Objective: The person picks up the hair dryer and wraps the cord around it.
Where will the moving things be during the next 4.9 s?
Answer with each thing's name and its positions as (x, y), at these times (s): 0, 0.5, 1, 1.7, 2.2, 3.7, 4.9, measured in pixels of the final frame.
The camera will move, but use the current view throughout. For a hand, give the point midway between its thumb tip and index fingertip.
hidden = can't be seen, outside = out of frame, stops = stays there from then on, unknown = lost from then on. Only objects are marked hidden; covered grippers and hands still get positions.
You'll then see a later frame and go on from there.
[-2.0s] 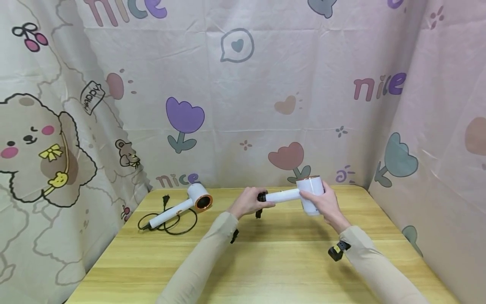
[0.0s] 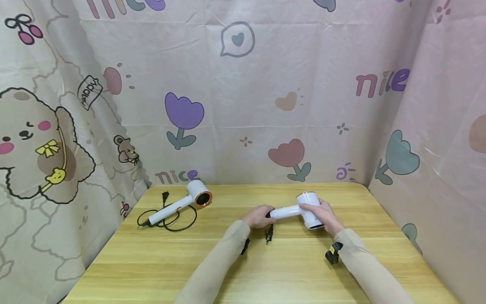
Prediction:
white hair dryer with black cord: (294, 210) (299, 211) (305, 213) (305, 214) (298, 215) (307, 214) (307, 214)
left hand: (272, 220) (274, 215) (279, 217) (275, 217) (258, 214) (186, 210) (178, 211)
right hand: (302, 205) (309, 206) (316, 209) (315, 204) (299, 203) (256, 207) (191, 208)

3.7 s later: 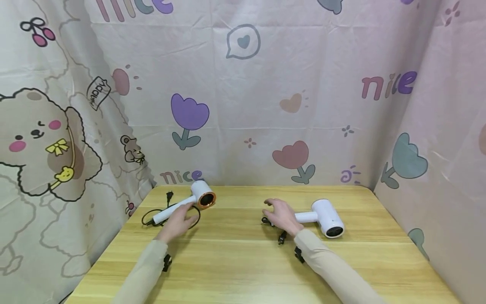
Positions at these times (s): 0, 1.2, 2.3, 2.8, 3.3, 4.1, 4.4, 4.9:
white hair dryer with black cord: (187, 202) (187, 202) (206, 209) (215, 214) (224, 212) (242, 201) (253, 200) (267, 195)
left hand: (190, 210) (182, 211) (178, 212) (182, 212) (185, 208) (196, 196) (205, 196) (220, 186)
right hand: (259, 208) (195, 209) (210, 202) (221, 198) (234, 203) (254, 195) (263, 194) (279, 189)

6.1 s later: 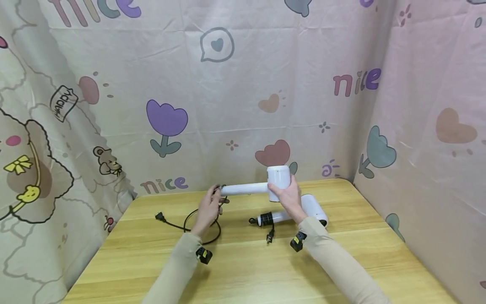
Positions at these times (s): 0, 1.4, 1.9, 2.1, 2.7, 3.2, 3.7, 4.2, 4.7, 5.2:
white hair dryer with black cord: (259, 188) (265, 191) (264, 187) (265, 186) (266, 185) (267, 188) (270, 194) (276, 195) (281, 187) (284, 180)
left hand: (216, 189) (230, 195) (224, 188) (228, 192) (231, 199) (230, 206) (231, 200) (227, 192) (225, 199) (238, 205)
right hand: (273, 180) (278, 182) (278, 179) (278, 178) (280, 176) (281, 177) (280, 179) (287, 183) (294, 183) (298, 178)

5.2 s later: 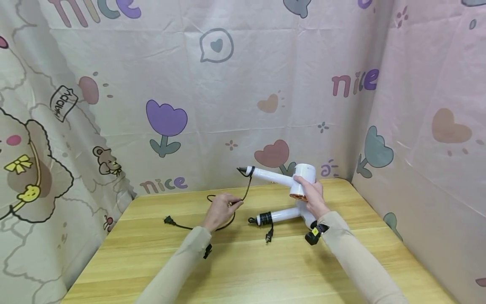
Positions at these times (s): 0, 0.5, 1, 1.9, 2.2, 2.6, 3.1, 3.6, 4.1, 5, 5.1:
white hair dryer with black cord: (283, 180) (280, 188) (278, 194) (280, 197) (281, 194) (284, 187) (287, 182) (286, 184) (283, 184) (279, 196) (279, 197)
left hand: (237, 204) (240, 203) (238, 196) (224, 181) (227, 187) (234, 197) (245, 202) (244, 198) (241, 191) (238, 183) (238, 183)

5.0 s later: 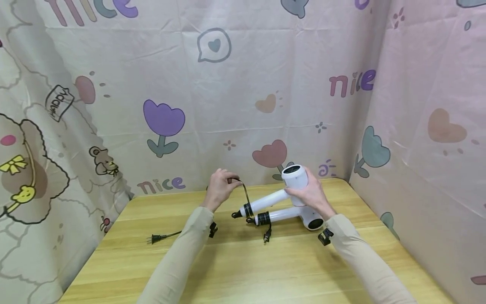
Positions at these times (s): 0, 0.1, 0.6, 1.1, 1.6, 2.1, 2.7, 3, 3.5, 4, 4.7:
white hair dryer with black cord: (277, 196) (277, 197) (282, 191) (284, 185) (286, 181) (285, 186) (278, 192) (278, 194) (282, 196) (288, 192) (292, 177)
left hand: (236, 183) (236, 183) (231, 189) (234, 196) (241, 202) (243, 199) (239, 186) (232, 177) (228, 174) (231, 186) (244, 199)
right hand: (288, 179) (289, 179) (293, 178) (295, 179) (301, 174) (300, 175) (289, 176) (289, 175) (289, 178) (297, 179) (307, 176)

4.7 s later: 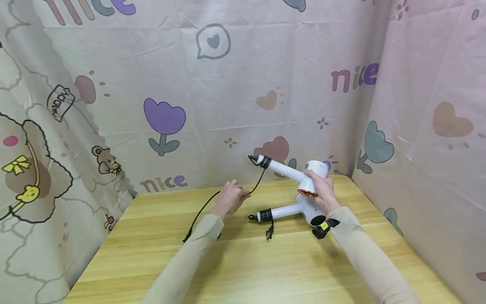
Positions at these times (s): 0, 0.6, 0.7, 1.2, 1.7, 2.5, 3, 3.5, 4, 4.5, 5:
white hair dryer with black cord: (294, 174) (292, 175) (292, 176) (285, 180) (282, 187) (284, 201) (287, 198) (290, 180) (290, 176) (291, 178) (285, 185)
left hand: (246, 196) (251, 195) (250, 194) (244, 188) (234, 180) (226, 179) (226, 189) (233, 198) (250, 206) (252, 201) (248, 190)
right hand: (309, 173) (311, 168) (310, 167) (297, 166) (292, 169) (289, 182) (294, 184) (301, 176) (306, 176) (310, 170) (298, 171)

